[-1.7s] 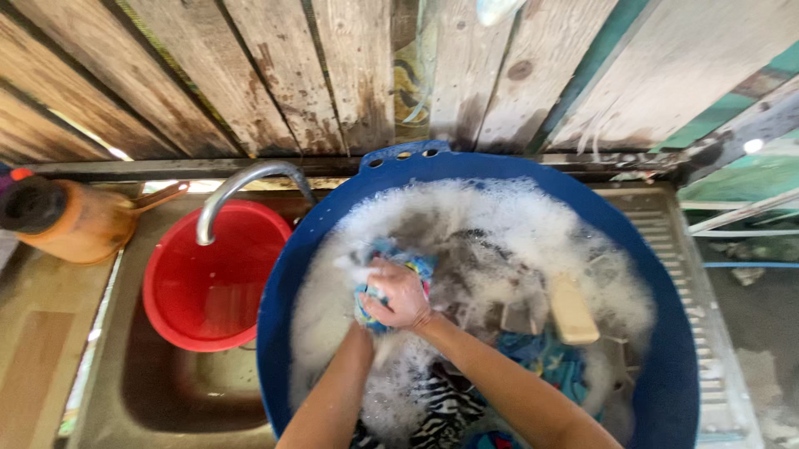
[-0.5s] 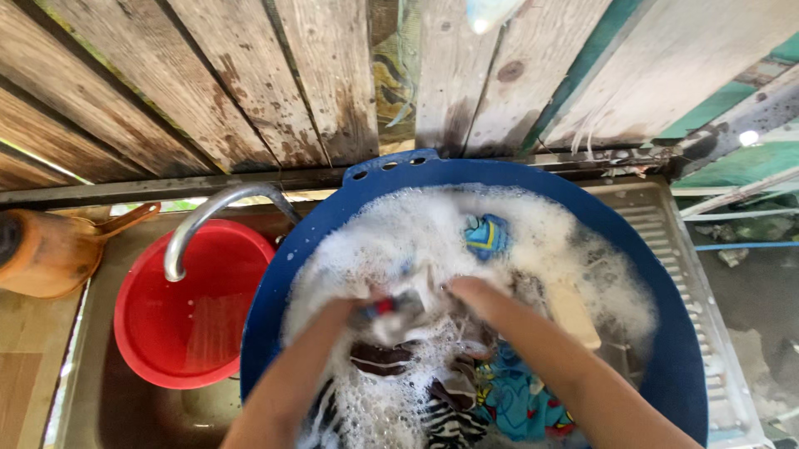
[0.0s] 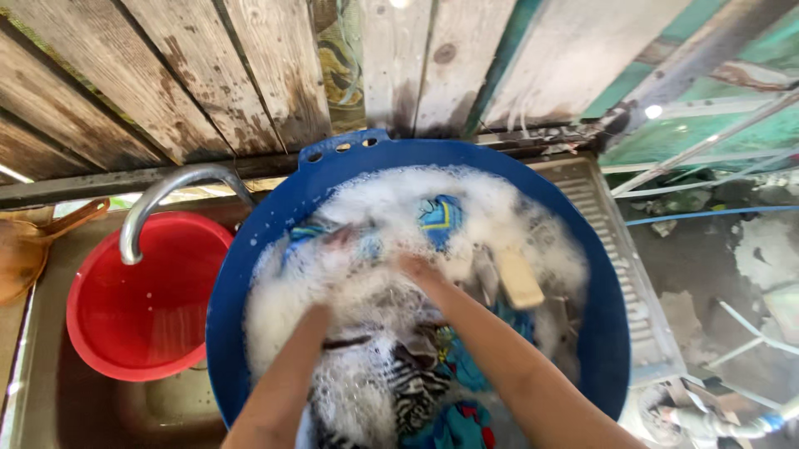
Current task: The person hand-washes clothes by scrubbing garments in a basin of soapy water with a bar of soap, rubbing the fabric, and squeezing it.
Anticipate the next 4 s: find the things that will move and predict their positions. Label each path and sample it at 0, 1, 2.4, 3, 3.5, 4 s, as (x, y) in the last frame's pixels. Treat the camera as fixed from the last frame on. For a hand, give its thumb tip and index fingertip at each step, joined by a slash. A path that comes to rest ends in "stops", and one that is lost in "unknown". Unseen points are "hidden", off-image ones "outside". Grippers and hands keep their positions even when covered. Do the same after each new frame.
blue cartoon-print garment: (362, 246) (365, 312) (391, 257) (376, 242) (368, 252) hidden
left hand: (355, 280)/(345, 272) (378, 288)/(370, 250) (349, 240)/(353, 227) (320, 280)/(299, 234) (352, 270)/(337, 238) (358, 270)/(345, 248)
right hand: (388, 261)/(387, 240) (374, 294)/(368, 275) (454, 211)/(423, 214) (446, 196)/(455, 175) (393, 233)/(373, 208) (390, 254)/(378, 236)

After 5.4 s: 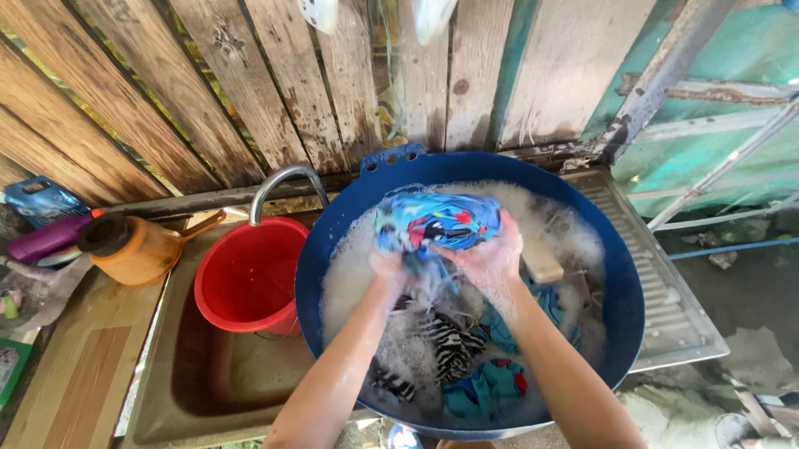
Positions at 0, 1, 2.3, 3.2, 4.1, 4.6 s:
blue cartoon-print garment: (434, 226) (438, 252) outside outside outside hidden
left hand: (400, 224)/(407, 216) (425, 231)/(423, 230) outside outside outside (421, 414)/(419, 389)
right hand: (497, 210)/(461, 202) (458, 237)/(454, 226) (296, 421)/(279, 441) outside outside (450, 341)/(438, 335)

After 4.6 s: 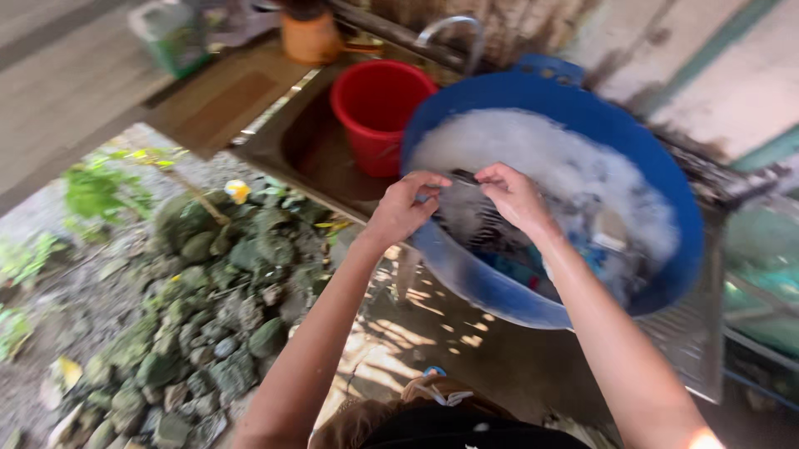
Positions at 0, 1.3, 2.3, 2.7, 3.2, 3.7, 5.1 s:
blue cartoon-print garment: (512, 267) (510, 273) (551, 126) (519, 161) (507, 195) (499, 182) (483, 199)
left hand: (429, 203)/(440, 186) (508, 238)/(525, 212) (480, 110)/(488, 99) (474, 177)/(474, 150) (464, 215)/(476, 193) (485, 167)/(489, 180) (482, 183)/(454, 189)
right hand: (484, 188)/(478, 178) (521, 282)/(528, 274) (624, 167)/(615, 168) (551, 179)/(559, 169) (532, 195)/(534, 180) (513, 179)/(512, 178) (505, 166)/(505, 165)

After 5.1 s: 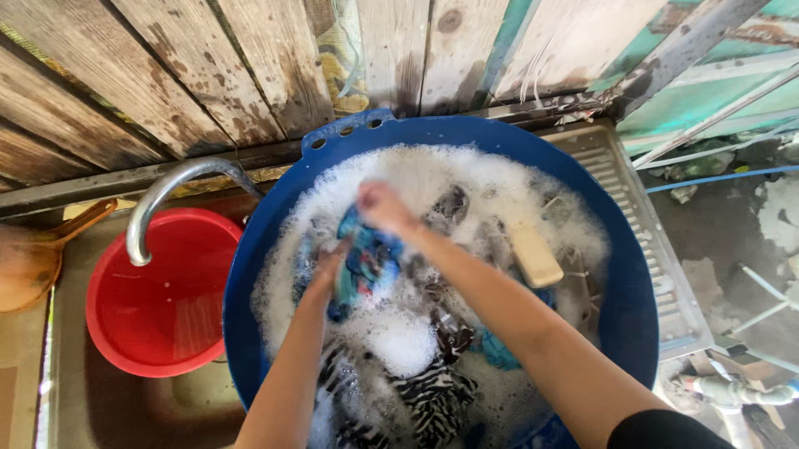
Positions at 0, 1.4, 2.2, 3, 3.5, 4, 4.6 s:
blue cartoon-print garment: (365, 259) (333, 256) (384, 226) (456, 301) (422, 302) (456, 314) (441, 316)
cream bar of soap: (534, 253) (534, 253) (534, 253) hidden hidden hidden (540, 219)
left hand: (349, 235)/(325, 251) (334, 229)/(344, 227) (381, 272)/(340, 240) (444, 303)/(407, 269) (397, 383)/(353, 355) (445, 417)/(395, 348) (393, 313)/(371, 303)
right hand: (359, 210)/(359, 208) (337, 259)/(332, 248) (455, 250)/(459, 211) (519, 259)/(524, 212) (488, 251)/(458, 220) (522, 235)/(500, 193) (517, 226)/(530, 175)

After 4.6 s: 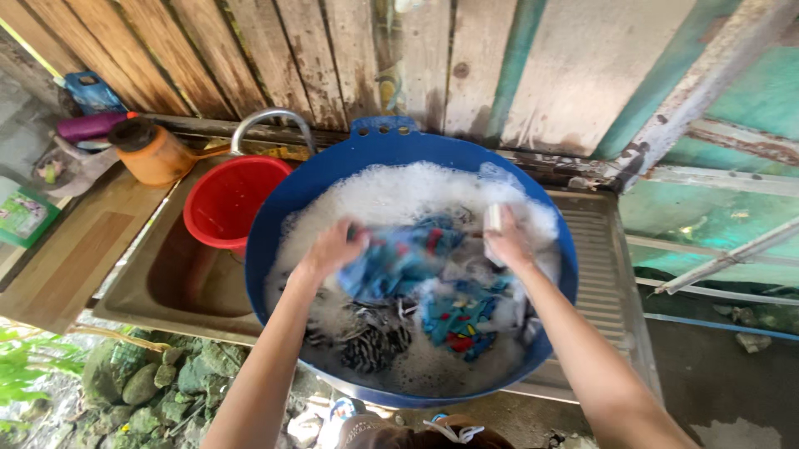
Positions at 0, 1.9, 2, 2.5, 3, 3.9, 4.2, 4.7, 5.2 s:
blue cartoon-print garment: (397, 259) (401, 266) (427, 247) (415, 248) (413, 261) (403, 266) (409, 262) (398, 261) (408, 266)
cream bar of soap: (494, 228) (397, 233) (351, 248) (348, 247) (395, 241) (409, 236) (469, 236) (469, 242) (443, 253)
left hand: (364, 238)/(355, 234) (358, 276)/(348, 276) (353, 276)/(349, 280) (349, 279)/(341, 279) (348, 287)/(340, 285) (387, 292)/(380, 269) (379, 294)/(369, 284) (355, 283)/(348, 272) (365, 288)/(361, 284)
right hand: (482, 235)/(500, 201) (385, 254)/(402, 221) (354, 271)/(341, 246) (350, 256)/(324, 239) (398, 261)/(386, 237) (408, 260)/(405, 227) (473, 245)/(463, 221) (456, 259)/(455, 237) (425, 268)/(425, 238)

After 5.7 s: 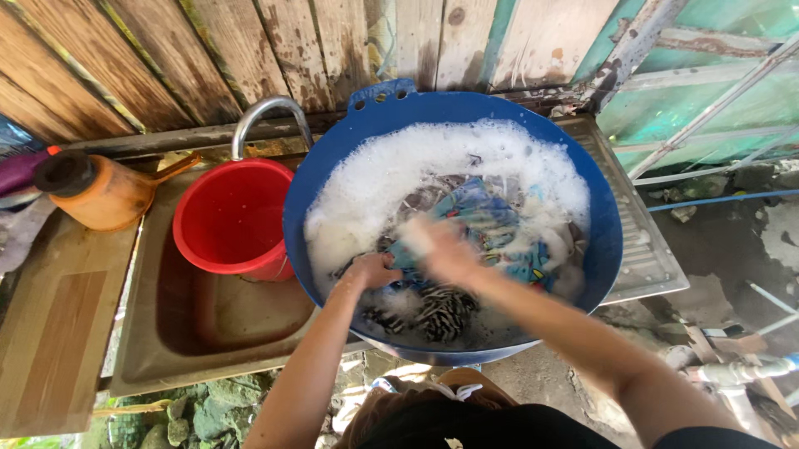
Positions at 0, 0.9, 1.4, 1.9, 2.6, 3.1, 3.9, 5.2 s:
blue cartoon-print garment: (456, 227) (447, 233) (403, 204) (410, 207) (374, 212) (391, 207) (379, 199) (373, 210)
cream bar of soap: (416, 234) hidden hidden (548, 213) stops
left hand: (401, 276)/(389, 272) (400, 272)/(389, 260) (352, 156)/(350, 153) (397, 234)/(385, 187) (372, 236)/(372, 234) (387, 199)/(375, 192) (388, 211)/(377, 193) (360, 183)/(365, 182)
right hand: (424, 260)/(418, 231) (532, 199)/(519, 165) (453, 179)/(446, 170) (431, 225)/(439, 187) (394, 186)/(397, 158) (410, 192)/(412, 186) (388, 185)/(386, 186) (377, 188)/(378, 189)

